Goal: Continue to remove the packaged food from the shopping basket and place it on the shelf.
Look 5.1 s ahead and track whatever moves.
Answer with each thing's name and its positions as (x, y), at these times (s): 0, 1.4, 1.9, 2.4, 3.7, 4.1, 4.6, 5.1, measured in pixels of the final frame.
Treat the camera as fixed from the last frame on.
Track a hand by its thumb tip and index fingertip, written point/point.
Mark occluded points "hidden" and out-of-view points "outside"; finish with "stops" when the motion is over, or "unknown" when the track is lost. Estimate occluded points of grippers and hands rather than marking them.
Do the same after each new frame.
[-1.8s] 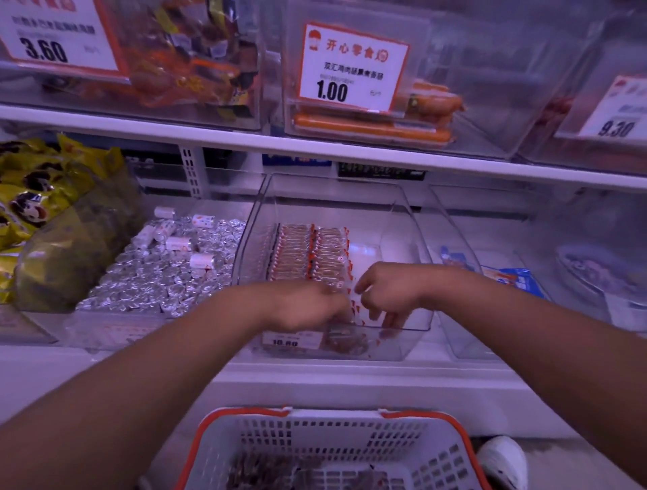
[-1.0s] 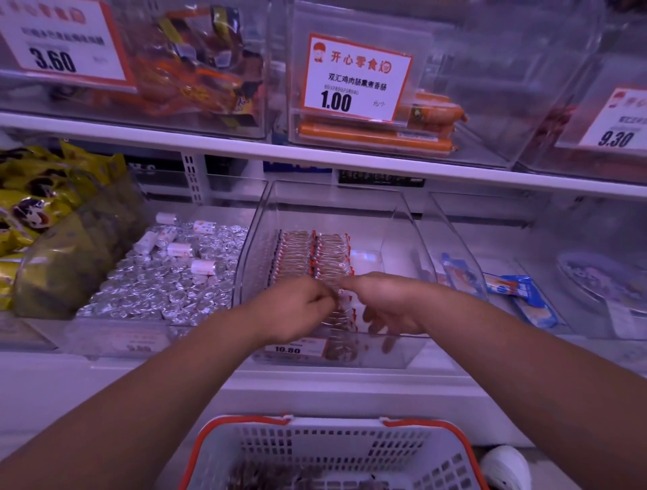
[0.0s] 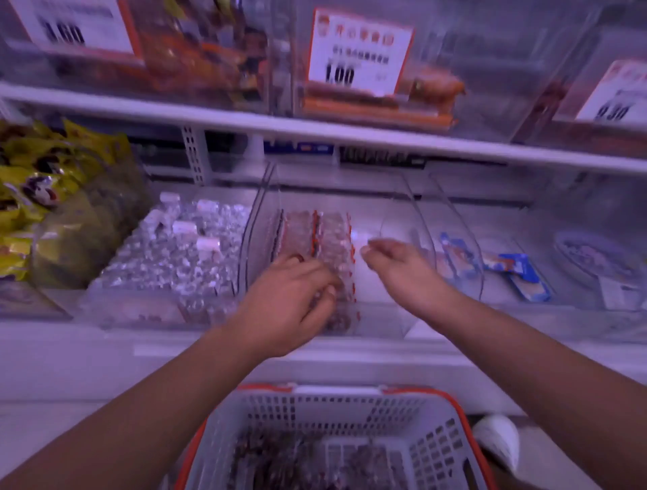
bunch of clear-wrapped brown snacks: hidden (329, 476) (327, 469) (317, 479) (342, 475) (344, 399) (335, 391) (335, 367)
left hand: (331, 287)/(334, 292) outside/(312, 476) (310, 479)/(290, 461) outside/(306, 460) (312, 473)/(307, 453) (359, 400)/(349, 379) (341, 358)/(343, 365) (332, 343)/(331, 334)
right hand: (361, 244)/(357, 242) outside/(322, 487) (331, 453)/(359, 444) (326, 484)/(329, 453) (369, 474)/(358, 456) (348, 427)/(347, 386) (324, 416)/(338, 353) (329, 390)/(345, 327)

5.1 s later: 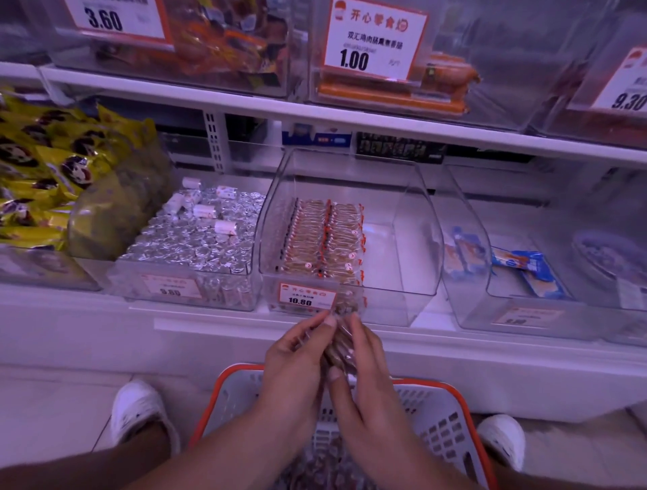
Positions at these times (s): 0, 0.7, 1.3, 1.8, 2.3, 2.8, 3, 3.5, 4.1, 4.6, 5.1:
bunch of clear-wrapped brown snacks: (340, 347) (347, 339) (382, 268) (399, 249) (386, 206) (381, 224) (382, 225) (384, 220) (381, 224) stops
left hand: (338, 324)/(338, 316) (345, 310)/(340, 296) (394, 326)/(410, 192) (397, 274)/(420, 217) (385, 224)/(391, 196) (387, 228)/(390, 201) (384, 227)/(387, 213) (393, 217)/(393, 200) (333, 469)/(329, 458) outside/(318, 488) (301, 469)/(292, 445)
right hand: (333, 366)/(351, 310) (323, 362)/(377, 289) (376, 294)/(392, 192) (408, 270)/(429, 192) (448, 231)/(452, 200) (436, 241)/(441, 208) (414, 259)/(437, 206) (417, 268)/(444, 216) (393, 483)/(393, 467) outside/(338, 488) outside

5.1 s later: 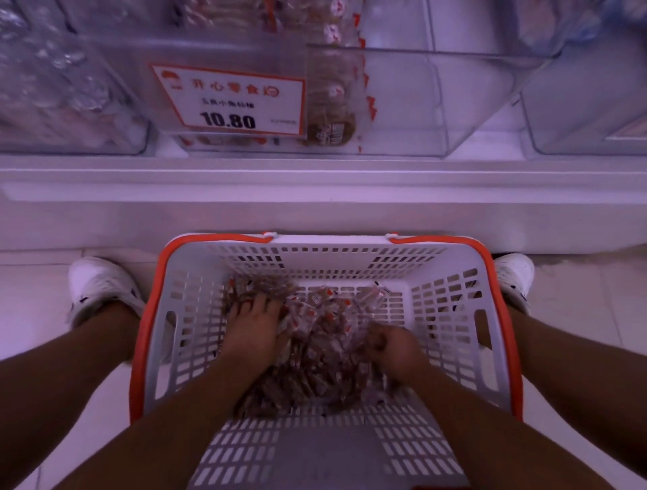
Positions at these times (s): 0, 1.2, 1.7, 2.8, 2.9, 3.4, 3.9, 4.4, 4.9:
bunch of clear-wrapped brown snacks: (323, 338) (333, 252) (309, 268) (309, 249) (310, 236) (332, 234) (303, 234) (344, 220) (315, 205)
left hand: (290, 328)/(279, 306) (334, 239)/(308, 202) (332, 181)/(328, 220) (311, 207)/(301, 203) (302, 195)/(299, 195) (324, 200)/(321, 197) (370, 240)/(315, 199) (331, 211)/(325, 88) (323, 160)/(319, 115)
right hand: (362, 350)/(364, 342) (366, 210)/(328, 226) (327, 300)/(291, 221) (326, 252)/(324, 195) (352, 231)/(346, 185) (386, 210)/(362, 202) (327, 238)/(290, 235) (382, 215)/(302, 208) (336, 224)/(266, 206)

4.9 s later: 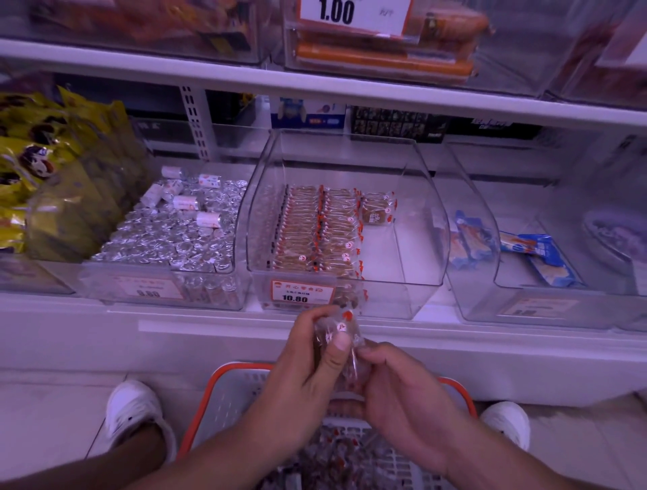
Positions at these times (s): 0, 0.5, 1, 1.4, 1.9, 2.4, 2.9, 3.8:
bunch of clear-wrapped brown snacks: (341, 346) (375, 235) (389, 221) (384, 229) (382, 226) (384, 225) (380, 233) (380, 233)
left hand: (347, 330)/(343, 308) (412, 250)/(427, 266) (394, 243)/(398, 211) (396, 242)/(391, 193) (388, 234)/(387, 200) (390, 233)/(392, 201) (363, 358)/(378, 354) outside
right hand: (350, 355)/(314, 345) (383, 268)/(378, 221) (507, 240)/(484, 220) (436, 256)/(447, 208) (421, 265)/(455, 206) (420, 272)/(463, 213) (399, 417)/(386, 400) outside

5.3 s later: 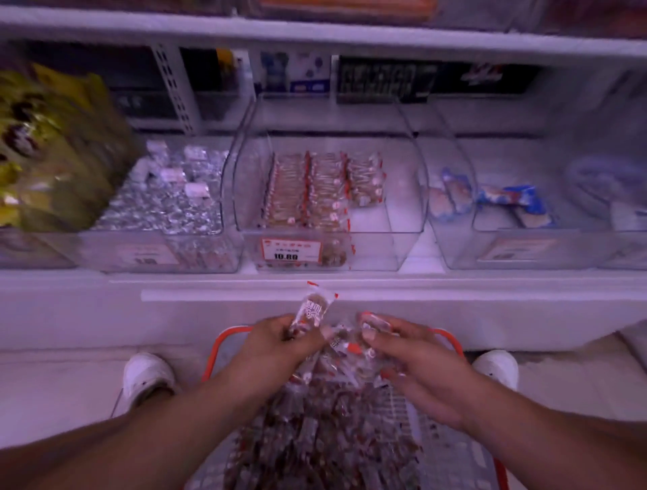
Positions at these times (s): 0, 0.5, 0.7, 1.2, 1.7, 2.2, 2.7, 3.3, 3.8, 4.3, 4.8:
bunch of clear-wrapped brown snacks: (336, 335) (343, 341) (336, 335) (334, 345) (332, 331) (328, 323) (320, 313) (336, 309) (350, 288) (336, 299) (366, 228)
left hand: (336, 332)/(324, 344) (331, 297)/(341, 329) (316, 283)/(338, 317) (347, 318)/(353, 326) (321, 315)/(318, 302) (327, 304)/(328, 306) (326, 313)/(321, 294) (348, 303)/(338, 286) (309, 277)/(357, 304) (318, 280)/(355, 288) (367, 256)/(359, 224)
right hand: (364, 340)/(354, 321) (342, 336)/(336, 302) (338, 340)/(341, 291) (330, 337)/(340, 300) (346, 329)/(341, 291) (357, 301)/(364, 287) (369, 285)/(356, 291) (356, 295)/(315, 304) (343, 285)/(342, 265) (329, 312)/(352, 257) (366, 242)/(344, 221)

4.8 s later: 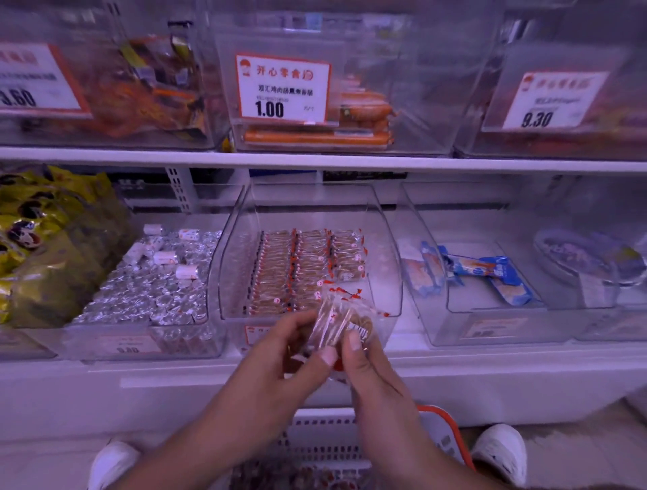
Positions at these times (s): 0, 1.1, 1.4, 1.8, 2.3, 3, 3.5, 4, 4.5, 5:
bunch of clear-wrapped brown snacks: (341, 325) (356, 283) (356, 283) (356, 284) (354, 291) stops
bunch of clear-wrapped brown snacks: hidden hidden hidden hidden hidden outside outside outside outside (337, 427)
left hand: (342, 355)/(336, 317) (353, 299)/(362, 253) (362, 295)/(351, 252) (362, 302)/(357, 250) (348, 390)/(359, 385) outside/(311, 459) outside/(328, 475) outside outside (336, 402)/(360, 418)
right hand: (340, 343)/(322, 313) (409, 273)/(409, 249) (407, 282)/(409, 258) (405, 287)/(409, 261) (409, 382)/(396, 381) outside/(343, 470) outside outside outside (342, 422)/(337, 410)

